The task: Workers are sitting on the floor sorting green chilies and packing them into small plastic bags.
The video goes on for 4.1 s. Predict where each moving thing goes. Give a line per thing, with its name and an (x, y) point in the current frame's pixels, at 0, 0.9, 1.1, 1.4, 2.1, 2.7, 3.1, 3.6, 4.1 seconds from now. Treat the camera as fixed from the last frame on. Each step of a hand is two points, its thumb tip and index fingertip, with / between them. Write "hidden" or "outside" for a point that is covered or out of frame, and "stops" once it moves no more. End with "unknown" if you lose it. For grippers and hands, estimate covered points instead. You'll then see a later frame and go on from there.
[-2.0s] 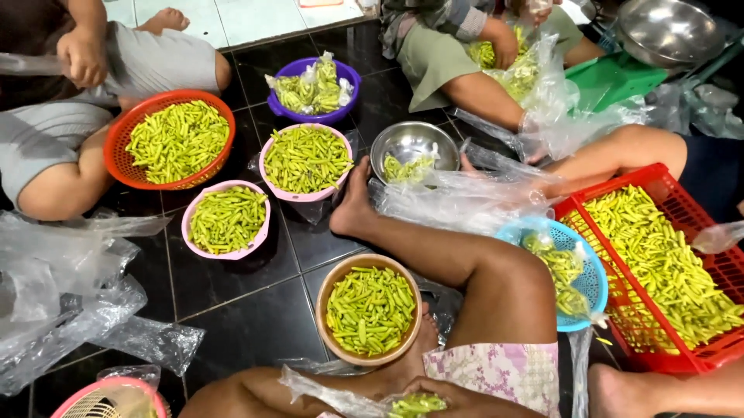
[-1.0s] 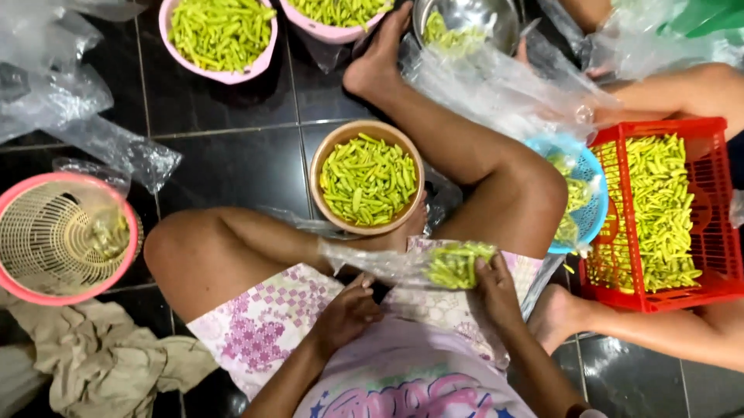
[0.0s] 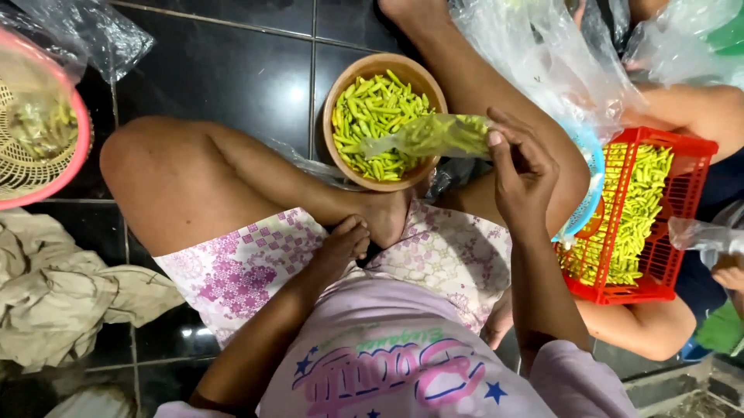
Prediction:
clear plastic chili bag: (436, 136) (461, 115) (474, 111) (483, 100) (535, 95) (613, 106) hidden hidden hidden
brown bowl of green chilies: (385, 122) (385, 122) (385, 122) (385, 122) (385, 122) (385, 122) (385, 122) (367, 116) (328, 124)
right hand: (493, 132)/(490, 126) (531, 96)/(541, 98) (544, 81)/(557, 86) (563, 66)/(579, 76) (673, 85)/(681, 73) (603, 155)/(665, 157) (481, 120)/(482, 108) (436, 116)/(434, 111) (374, 143)/(369, 148)

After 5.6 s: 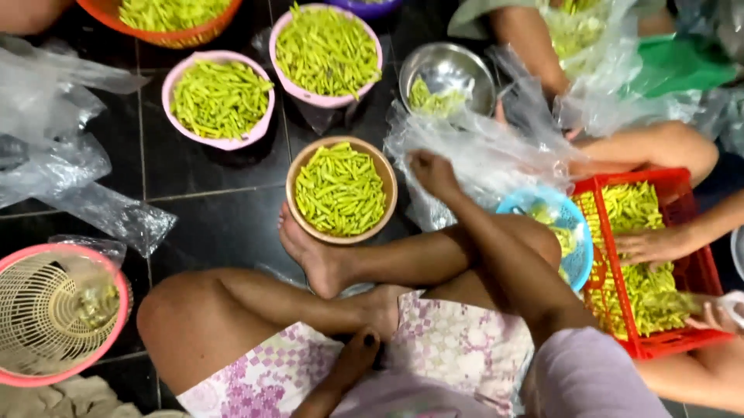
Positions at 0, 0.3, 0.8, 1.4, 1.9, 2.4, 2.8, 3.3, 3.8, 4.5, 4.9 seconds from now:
small knotted chili bag: (423, 96) (423, 96) (423, 96) (423, 96) (428, 124) (465, 163) (395, 347) (360, 349) (361, 351) (355, 344) (347, 358)
left hand: (376, 349)/(379, 351) (377, 351)/(377, 354) (381, 353)/(380, 354) (383, 346)/(383, 347) (380, 346)/(381, 349) (373, 343)/(380, 346) (366, 342)/(367, 334) (359, 346)/(359, 332) (368, 346)/(365, 332) (372, 354)/(372, 350) (357, 366)/(361, 357)
right hand: (412, 171)/(409, 162) (441, 119)/(450, 98) (434, 211)/(430, 193) (434, 141)/(439, 146) (429, 153)/(437, 156) (470, 179)/(459, 176) (401, 348)/(396, 346) (362, 341)/(365, 340) (367, 343)/(367, 340) (404, 321)/(401, 315) (369, 377)/(352, 331)

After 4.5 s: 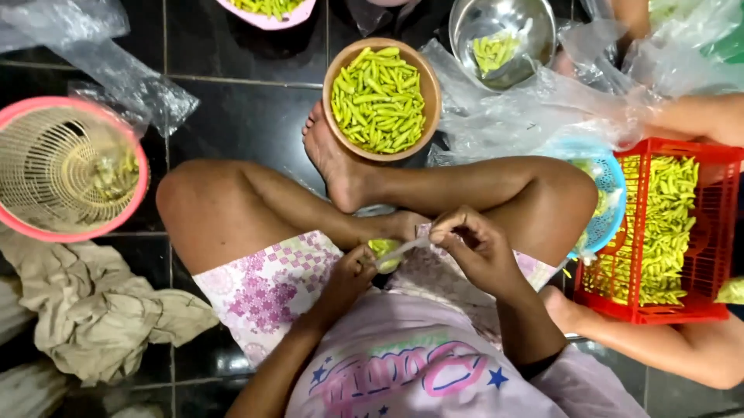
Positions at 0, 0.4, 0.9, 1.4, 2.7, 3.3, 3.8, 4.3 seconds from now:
small knotted chili bag: (388, 254) (360, 273) (379, 261) (498, 182) (362, 83) (319, 66) (378, 101) (383, 113)
left hand: (374, 270)/(374, 265) (358, 278)/(362, 270) (361, 231)/(337, 248) (430, 155)/(421, 176) (389, 214)/(399, 210) (395, 214)/(404, 217) (410, 232)/(411, 226) (403, 238)/(408, 239)
right hand: (433, 242)/(431, 236) (377, 289)/(365, 244) (415, 262)/(400, 233) (524, 186)/(547, 149) (471, 24)/(464, 17) (350, 69)/(350, 32) (449, 48)/(447, 36) (472, 39)/(473, 29)

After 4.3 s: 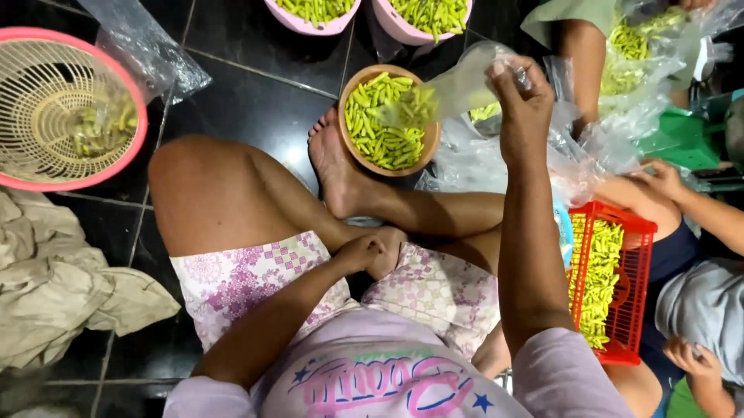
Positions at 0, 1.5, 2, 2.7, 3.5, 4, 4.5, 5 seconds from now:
small knotted chili bag: (444, 93) (479, 90) (727, 182) hidden hidden hidden hidden hidden
small knotted chili bag: (484, 113) (484, 113) (484, 113) (484, 113) (469, 110) (483, 131) (363, 254) (362, 242)
left hand: (377, 250)/(382, 253) (375, 252)/(380, 253) (372, 251)/(376, 255) (363, 243)/(363, 249) (353, 257)/(356, 263) (358, 243)/(362, 249) (350, 236)/(351, 225) (348, 237)/(345, 226)
right hand: (496, 71)/(497, 64) (555, 65)/(557, 57) (728, 179)/(732, 176) (632, 162)/(674, 156) (484, 104)/(488, 89) (500, 143)/(507, 125) (374, 238)/(370, 226) (377, 224)/(372, 211)

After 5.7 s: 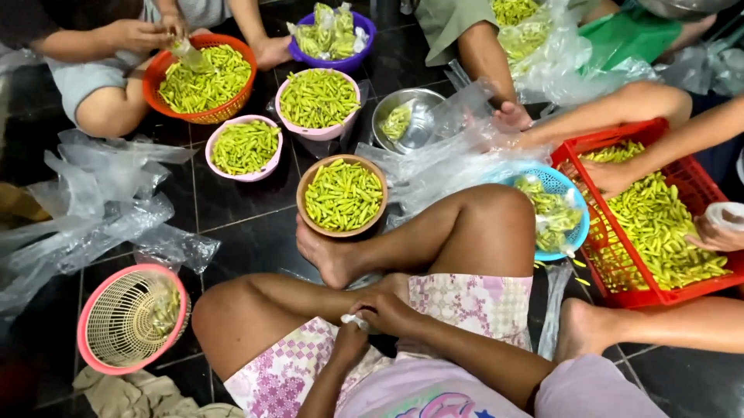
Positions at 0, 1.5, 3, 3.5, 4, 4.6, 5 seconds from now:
small knotted chili bag: (356, 322) (400, 346) (392, 363) (384, 348) (386, 349) (381, 341) (384, 343)
left hand: (365, 325)/(369, 326) (382, 325)/(394, 316) unknown
right hand: (362, 316)/(354, 313) (406, 307)/(401, 300) (387, 362)/(388, 355) (386, 348)/(375, 340) (383, 340)/(382, 339) (378, 377)/(373, 379) (378, 388)/(386, 393)

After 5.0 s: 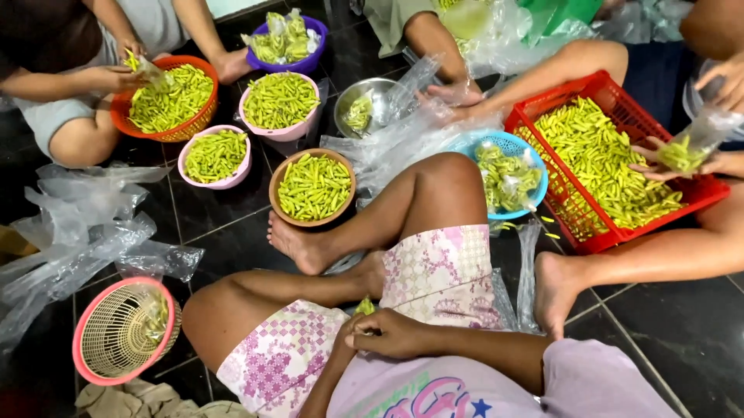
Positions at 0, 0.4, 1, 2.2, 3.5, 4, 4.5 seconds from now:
small knotted chili bag: (365, 309) (356, 314) (350, 306) (350, 297) (366, 276) (357, 312) (367, 306)
left hand: (367, 327)/(371, 324) (354, 326)/(350, 329) (337, 315)/(338, 319) (339, 319)/(338, 320) (329, 313)/(342, 303) (328, 312)/(341, 305) (331, 313)/(340, 317)
right hand: (355, 342)/(365, 348) (374, 313)/(354, 300) (361, 316)/(349, 294) (358, 274)/(356, 273) (384, 258)/(379, 255) (373, 319)/(373, 316) (391, 278)/(385, 274)

